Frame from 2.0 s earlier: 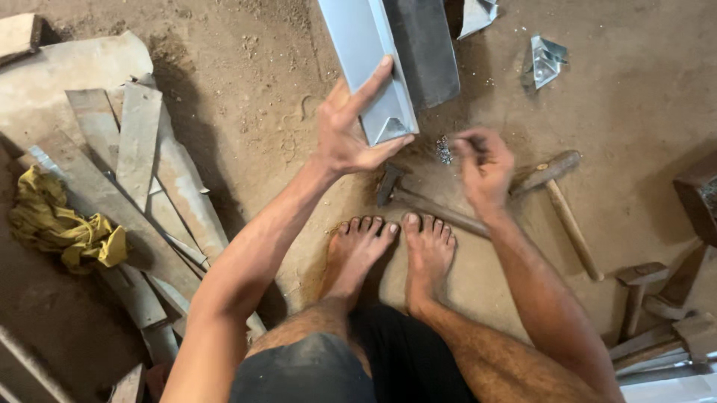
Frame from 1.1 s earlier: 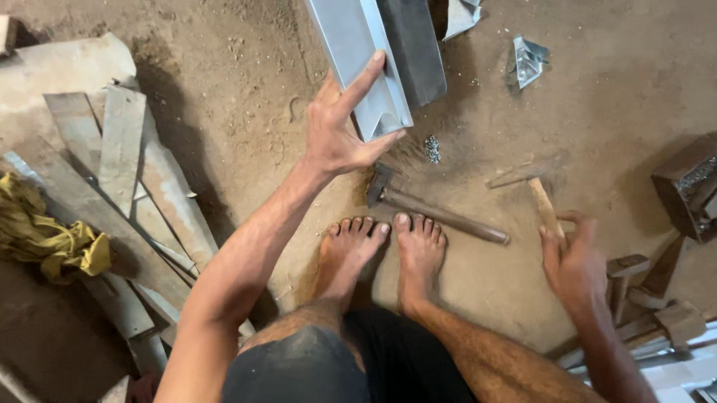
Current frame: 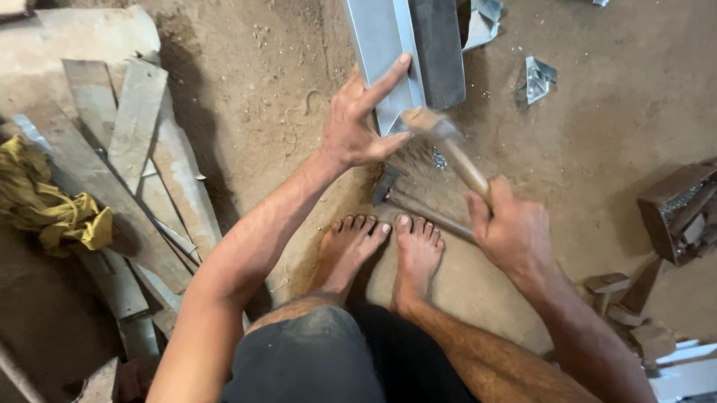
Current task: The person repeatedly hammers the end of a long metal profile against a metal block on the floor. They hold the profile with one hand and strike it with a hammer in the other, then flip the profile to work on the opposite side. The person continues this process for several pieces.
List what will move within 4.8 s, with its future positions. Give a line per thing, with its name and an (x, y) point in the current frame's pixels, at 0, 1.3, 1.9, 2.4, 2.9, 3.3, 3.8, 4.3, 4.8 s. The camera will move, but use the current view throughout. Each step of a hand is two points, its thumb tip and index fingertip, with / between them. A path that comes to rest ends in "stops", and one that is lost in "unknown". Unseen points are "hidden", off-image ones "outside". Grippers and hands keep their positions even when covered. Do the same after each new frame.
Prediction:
long folded sheet-metal profile: (383, 54) (437, 28) (429, 51) (435, 46) outside outside outside (441, 18) outside
pointed hammer with light wooden handle: (457, 159) (505, 199) (523, 207) (523, 207) (523, 207) (523, 207) (523, 207) (503, 229) (507, 174)
left hand: (407, 131)/(404, 57) (437, 96)/(443, 73) (400, 56)/(397, 20) (408, 67)/(427, 6) outside (426, 112)/(459, 52) (442, 125)/(466, 49) (437, 122)/(476, 49) (433, 123)/(472, 52)
right hand: (478, 207)/(492, 201) (474, 177)/(470, 166) (458, 155)/(460, 149) (459, 110)/(490, 72) (454, 66)/(453, 56) (425, 99)/(422, 98) (456, 105)/(453, 84) (503, 263)/(518, 259) (510, 216)/(523, 208)

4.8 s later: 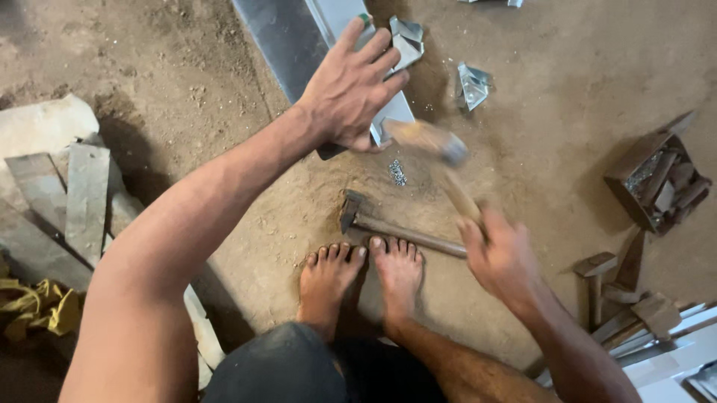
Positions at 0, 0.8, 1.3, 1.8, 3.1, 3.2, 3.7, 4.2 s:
long folded sheet-metal profile: (347, 28) (343, 14) (345, 22) (343, 18) outside outside outside (288, 14)
pointed hammer with light wooden handle: (451, 181) (483, 196) (444, 162) (583, 300) (505, 218) stops
square-headed hammer with dark handle: (394, 229) (394, 229) (394, 229) (394, 229) (407, 233) (402, 229) (380, 160) (361, 159)
left hand: (377, 144)/(396, 71) (376, 142)/(396, 77) (379, 140)/(392, 78) (371, 139)/(393, 81) (337, 72)/(355, 51) (321, 75)/(334, 32) (409, 23)/(338, 41) (420, 16)/(347, 29)
right hand: (466, 221)/(479, 210) (471, 227)/(476, 211) (462, 216)/(472, 212) (555, 272)/(578, 253) (369, 229)/(383, 215) (391, 228)/(404, 211) (381, 175)/(387, 152) (364, 195)/(358, 153)

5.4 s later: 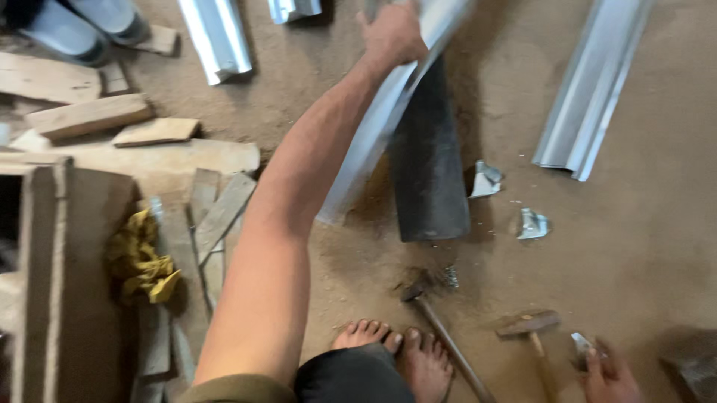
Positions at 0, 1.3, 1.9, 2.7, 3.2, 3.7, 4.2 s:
long folded sheet-metal profile: hidden (425, 169) (420, 163) (414, 170) (415, 162) (418, 166) (404, 187)
square-headed hammer with dark handle: (443, 334) (443, 334) (443, 334) (439, 325) (501, 335) (475, 272) (449, 333)
small metal corner bracket: (584, 349) (492, 300) (476, 302) hidden hidden hidden hidden
right hand: (585, 349)/(597, 339) (466, 291)/(493, 271) (450, 300)/(469, 279) (425, 323)/(458, 301) (491, 334)/(500, 333) (480, 270)/(486, 268) (445, 342)/(455, 321)

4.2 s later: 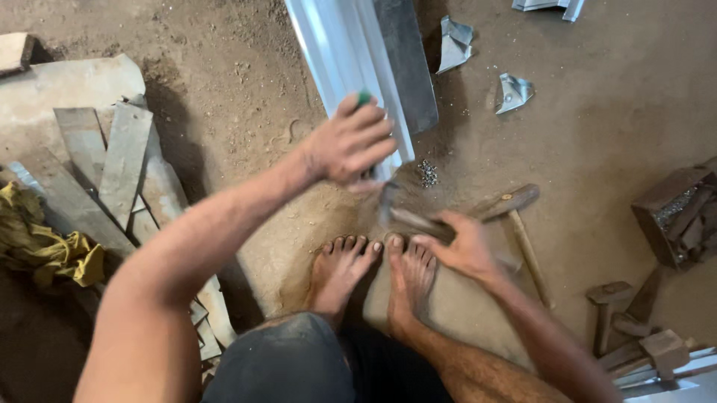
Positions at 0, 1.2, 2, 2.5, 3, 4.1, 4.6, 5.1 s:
long folded sheet-metal profile: (345, 67) (346, 82) (326, 85) (343, 69) (341, 62) (342, 62) (342, 55) (348, 63)
pointed hammer with light wooden handle: (520, 233) (520, 233) (520, 233) (496, 230) (464, 224) (448, 202) (430, 167) (462, 230)
left hand: (392, 171)/(388, 133) (395, 167)/(376, 101) (384, 166)/(358, 91) (391, 157)/(370, 87) (393, 157)/(373, 86) (390, 156)/(374, 86) (394, 148)/(372, 77) (397, 148)/(375, 80)
right hand: (423, 234)/(430, 212) (437, 158)/(438, 151) (505, 220)/(533, 210) (490, 263)/(497, 248) (454, 225)/(467, 217) (455, 231)/(462, 224) (453, 219)/(461, 210) (457, 223)/(464, 204)

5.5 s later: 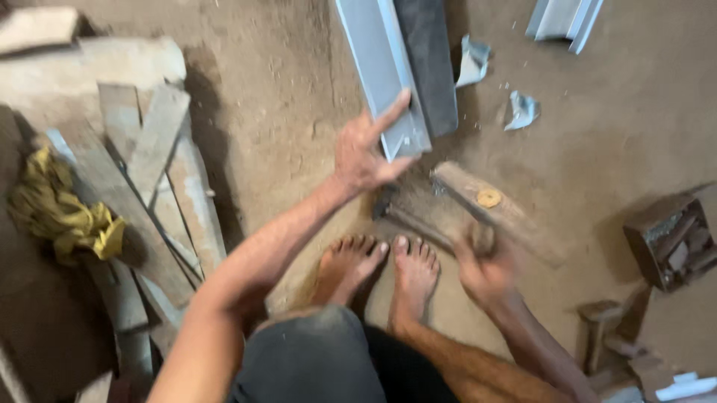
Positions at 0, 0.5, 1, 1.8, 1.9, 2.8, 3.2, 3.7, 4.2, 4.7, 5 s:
long folded sheet-metal profile: (381, 67) (383, 68) (383, 72) (423, 80) (434, 76) (460, 93) (422, 74) (439, 69) (432, 84) stops
pointed hammer with light wooden handle: (485, 218) (540, 188) (494, 237) (517, 224) (517, 224) (517, 224) (517, 224) (517, 224) (500, 258) (487, 186) (514, 210)
left hand: (412, 155)/(406, 90) (414, 152)/(407, 86) (412, 152)/(405, 84) (398, 93)/(423, 46) (403, 95)/(424, 44) (477, 70)/(461, 61) (428, 160)/(444, 84) (444, 155)/(477, 77) (424, 154)/(460, 87) (415, 153)/(457, 84) (417, 151)/(454, 88)
right hand: (471, 240)/(475, 232) (500, 230)/(505, 219) (491, 262)/(506, 255) (439, 166)/(444, 160) (437, 162)/(442, 156) (464, 112)/(457, 96) (429, 136)/(421, 129) (452, 170)/(473, 144) (504, 299)/(516, 295) (495, 244)/(504, 249) (503, 252)/(514, 242)

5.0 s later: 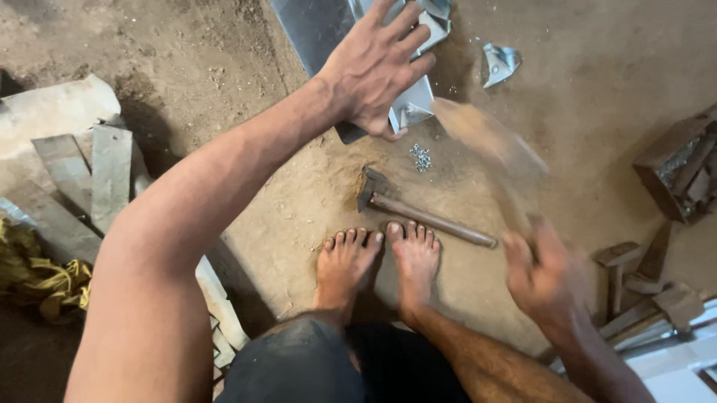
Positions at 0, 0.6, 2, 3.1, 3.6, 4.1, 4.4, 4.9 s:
long folded sheet-metal profile: (390, 56) (392, 49) (390, 37) outside outside outside outside outside
pointed hammer with light wooden handle: (502, 179) (479, 168) (500, 169) (518, 204) (518, 204) (518, 204) (518, 204) hidden
square-headed hammer with dark handle: (417, 214) (417, 214) (417, 214) (465, 152) (360, 164) (415, 199) (397, 215) hidden
left hand: (390, 130)/(416, 54) (391, 130)/(419, 53) (390, 133)/(415, 60) outside/(348, 7) (439, 2)/(361, 4) unknown
right hand: (497, 224)/(509, 210) (490, 229)/(493, 222) (486, 217)/(493, 229) (433, 175)/(469, 125) (373, 192)/(377, 156) (401, 203)/(398, 171) (405, 69)/(410, 17) outside

